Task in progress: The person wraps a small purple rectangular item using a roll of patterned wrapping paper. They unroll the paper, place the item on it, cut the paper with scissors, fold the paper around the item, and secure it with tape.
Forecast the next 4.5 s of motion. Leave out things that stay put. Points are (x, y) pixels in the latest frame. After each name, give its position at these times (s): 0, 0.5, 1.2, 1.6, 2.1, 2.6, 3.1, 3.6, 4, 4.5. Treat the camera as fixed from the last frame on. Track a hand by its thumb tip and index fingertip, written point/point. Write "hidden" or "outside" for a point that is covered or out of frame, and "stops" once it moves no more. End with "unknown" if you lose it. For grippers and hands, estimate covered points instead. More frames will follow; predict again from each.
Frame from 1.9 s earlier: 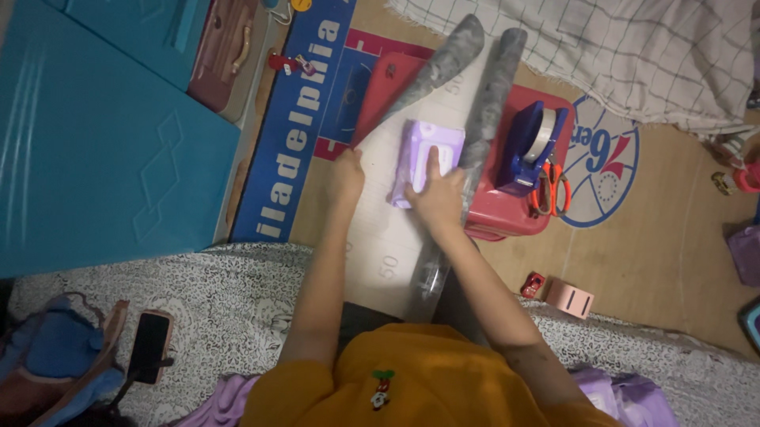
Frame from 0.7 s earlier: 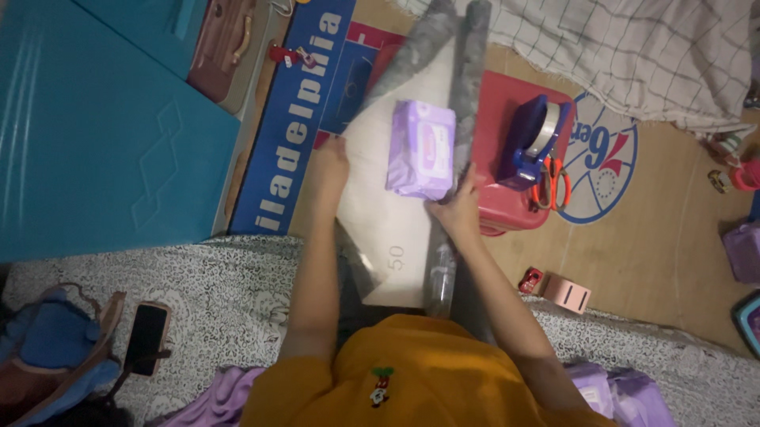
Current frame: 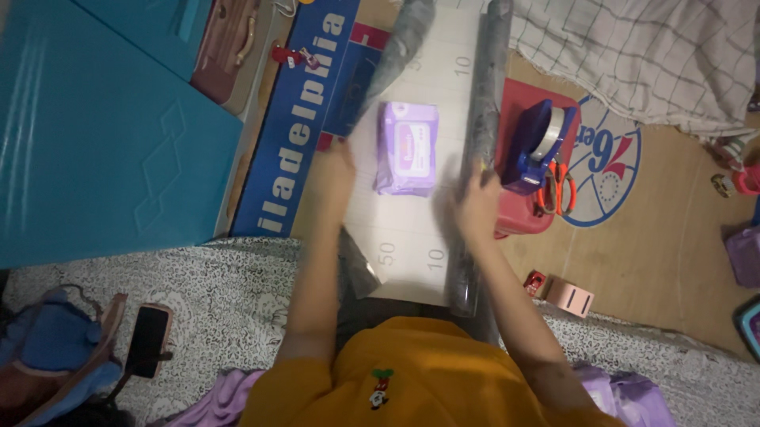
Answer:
purple wet wipes pack: (407, 148) (444, 139) (446, 135) (446, 135) (446, 135) (440, 143) (422, 135) (414, 131) stops
gray patterned wrapping paper roll: (433, 160) (447, 154) (444, 146) (449, 146) (441, 152) (441, 154) (442, 156) (441, 156) stops
left hand: (343, 146)/(341, 151) (425, 170)/(422, 172) (432, 160)/(421, 136) (433, 170)/(425, 139) (433, 168)/(416, 136) (435, 176)/(416, 137) (414, 168)/(397, 133) stops
right hand: (449, 199)/(479, 156) (415, 180)/(428, 153) (427, 193)/(434, 162) (436, 167)/(437, 155) (545, 170)/(563, 165) (438, 218)/(480, 175) (461, 214)/(510, 173) (462, 214)/(504, 176) (471, 208)/(500, 177) (454, 211)/(459, 163)

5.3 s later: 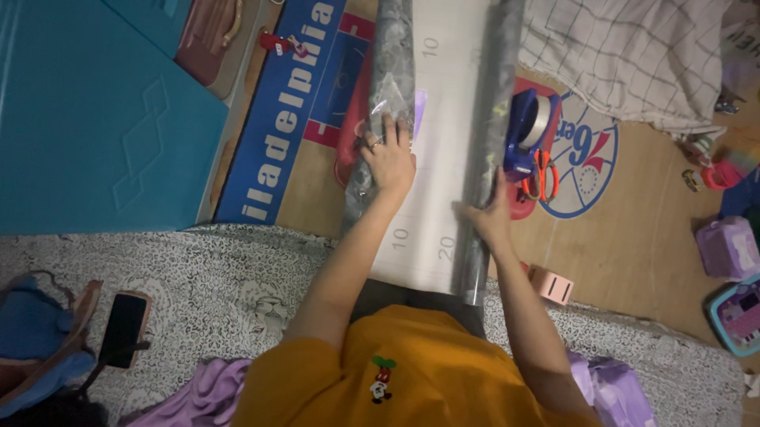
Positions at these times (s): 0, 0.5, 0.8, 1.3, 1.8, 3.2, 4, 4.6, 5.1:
gray patterned wrapping paper roll: (445, 145) (441, 148) (440, 148) (434, 145) (433, 148) (405, 195) (395, 204) stops
orange-handled scissors: (540, 173) (540, 173) (540, 173) (546, 163) (544, 175) (446, 385) (431, 362) (427, 356) (425, 355)
left hand: (411, 155)/(400, 118) (408, 150)/(400, 117) (405, 148)/(398, 116) (404, 148)/(396, 115) (399, 145)/(395, 117) (396, 307)/(406, 293) (404, 293)/(425, 280) stops
right hand: (458, 205)/(501, 166) (470, 204)/(507, 171) (468, 199)/(506, 169) (542, 182)/(552, 171) (534, 186)/(557, 181) (435, 391)/(437, 364) (427, 373)/(419, 342) (426, 369)/(421, 334) (417, 363)/(421, 340)

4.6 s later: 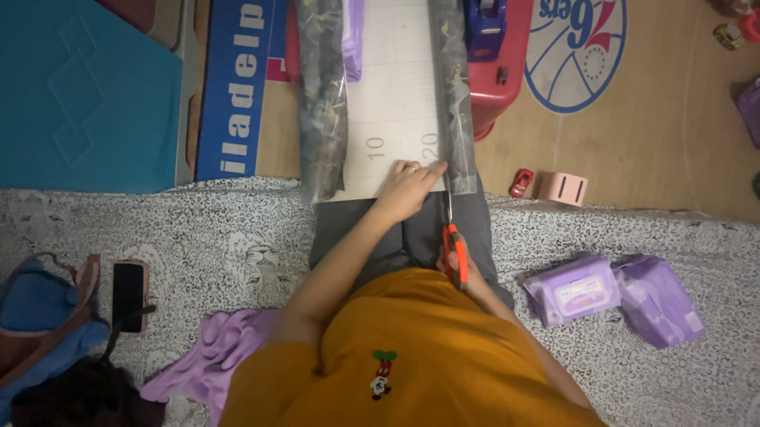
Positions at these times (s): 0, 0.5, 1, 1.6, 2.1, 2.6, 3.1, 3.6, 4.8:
orange-handled scissors: (454, 241) (453, 243) (453, 237) (454, 220) (453, 218) (453, 205) (449, 199) (447, 205) (460, 196)
left hand: (420, 188)/(442, 163) (421, 191)/(444, 165) (422, 195)/(449, 167) (426, 192)/(448, 167) (429, 193)/(451, 168) (433, 192)/(451, 167) (425, 197)/(443, 157) (438, 196)/(449, 153) (443, 196)/(450, 150)
right hand: (455, 257)/(447, 229) (447, 256)/(449, 236) (452, 246)/(451, 227) (447, 229)/(450, 212) (446, 223)/(452, 207) (447, 214)/(457, 209) (444, 216)/(453, 207) (442, 229)/(453, 208) (457, 217)/(468, 207)

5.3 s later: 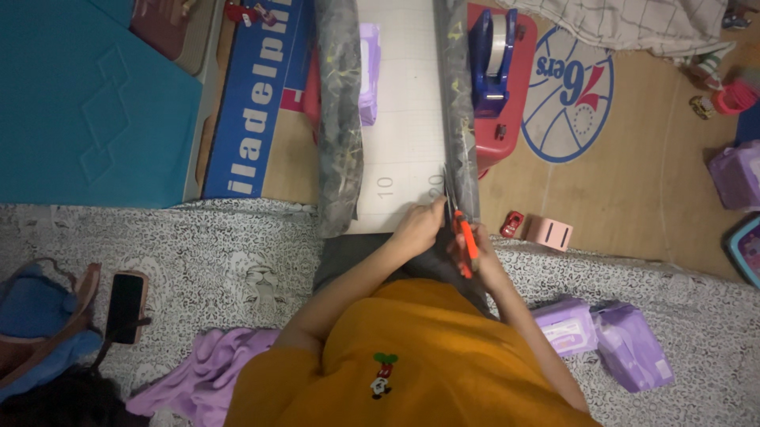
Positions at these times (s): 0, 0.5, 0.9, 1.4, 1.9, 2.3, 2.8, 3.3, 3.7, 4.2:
gray patterned wrapping paper roll: (406, 111) (402, 112) (403, 111) (403, 110) (405, 111) (403, 110) (399, 103) stops
orange-handled scissors: (462, 228) (457, 227) (455, 220) (456, 232) (454, 213) (458, 210) (455, 206) (450, 206) stops
left hand: (433, 224)/(443, 197) (435, 224)/(442, 209) (440, 224)/(443, 208) (443, 224)/(445, 214) (443, 232)/(444, 217) (438, 227)/(441, 219) (439, 96)/(429, 72) (459, 84)/(437, 40) (467, 85)/(429, 44) (465, 87)/(423, 48)
right hand: (460, 235)/(461, 231) (459, 231)/(459, 227) (454, 221)/(450, 211) (457, 233)/(448, 222) (452, 214)/(441, 207) (463, 217)/(451, 204) (456, 215)/(449, 201) (453, 218)/(449, 198) (442, 219)/(445, 199) (442, 215)/(446, 195)

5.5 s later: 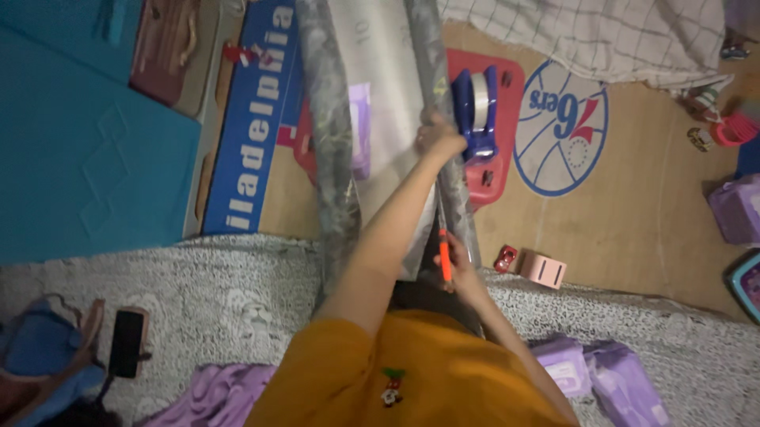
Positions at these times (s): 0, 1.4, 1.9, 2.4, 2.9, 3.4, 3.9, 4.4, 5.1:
orange-handled scissors: (444, 246) (451, 232) (446, 230) (448, 223) (447, 222) (450, 208) (448, 209) (446, 203) (444, 190)
left hand: (462, 142)/(422, 106) (463, 149)/(443, 122) (453, 144)/(444, 126) (452, 140)/(446, 128) (454, 141)/(449, 132) (435, 194)/(429, 175) (444, 229)/(432, 216) (441, 237)/(431, 221) (438, 234)/(434, 219)
right hand: (440, 263)/(448, 234) (444, 242)/(448, 219) (440, 240)/(447, 218) (441, 233)/(446, 212) (439, 225)/(445, 204) (443, 216)/(445, 199) (440, 217)/(443, 198) (439, 210)/(442, 194) (438, 195)/(441, 179)

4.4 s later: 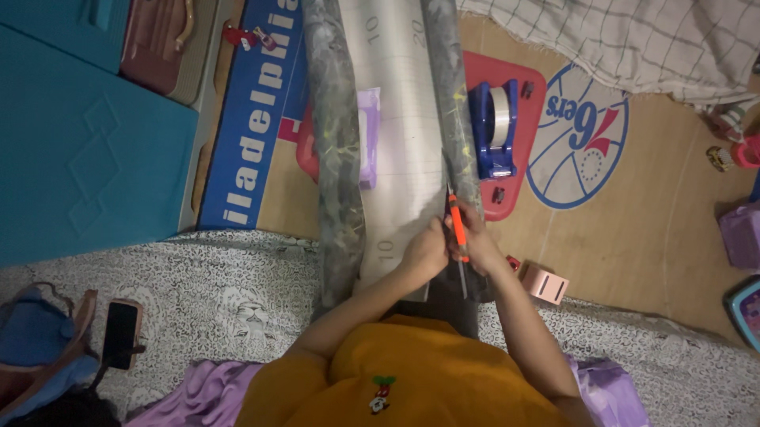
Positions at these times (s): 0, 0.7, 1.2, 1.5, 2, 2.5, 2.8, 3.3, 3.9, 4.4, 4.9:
gray patterned wrapping paper roll: (408, 147) (408, 146) (410, 146) (410, 145) (413, 144) (413, 145) (411, 152) (415, 161) (416, 159) (418, 161) (423, 161)
orange-handled scissors: (455, 212) (453, 199) (453, 188) (455, 184) (455, 171) (453, 171) (452, 180) (456, 178) (454, 168) (456, 164) (460, 163)
left hand: (448, 246)/(438, 229) (445, 244)/(442, 228) (449, 251)/(443, 232) (448, 250)/(442, 233) (450, 253)/(444, 233) (454, 254)/(442, 231) (460, 235)/(444, 212) (465, 246)/(451, 213) (463, 248)/(452, 223) (463, 255)/(453, 227) (458, 265)/(453, 237)
right hand: (448, 221)/(451, 201) (447, 204)/(451, 186) (444, 195)/(450, 177) (445, 190)/(449, 170) (444, 177)/(450, 159) (444, 178)/(455, 157) (443, 187)/(455, 165) (446, 184)/(456, 164) (444, 170)/(453, 152) stops

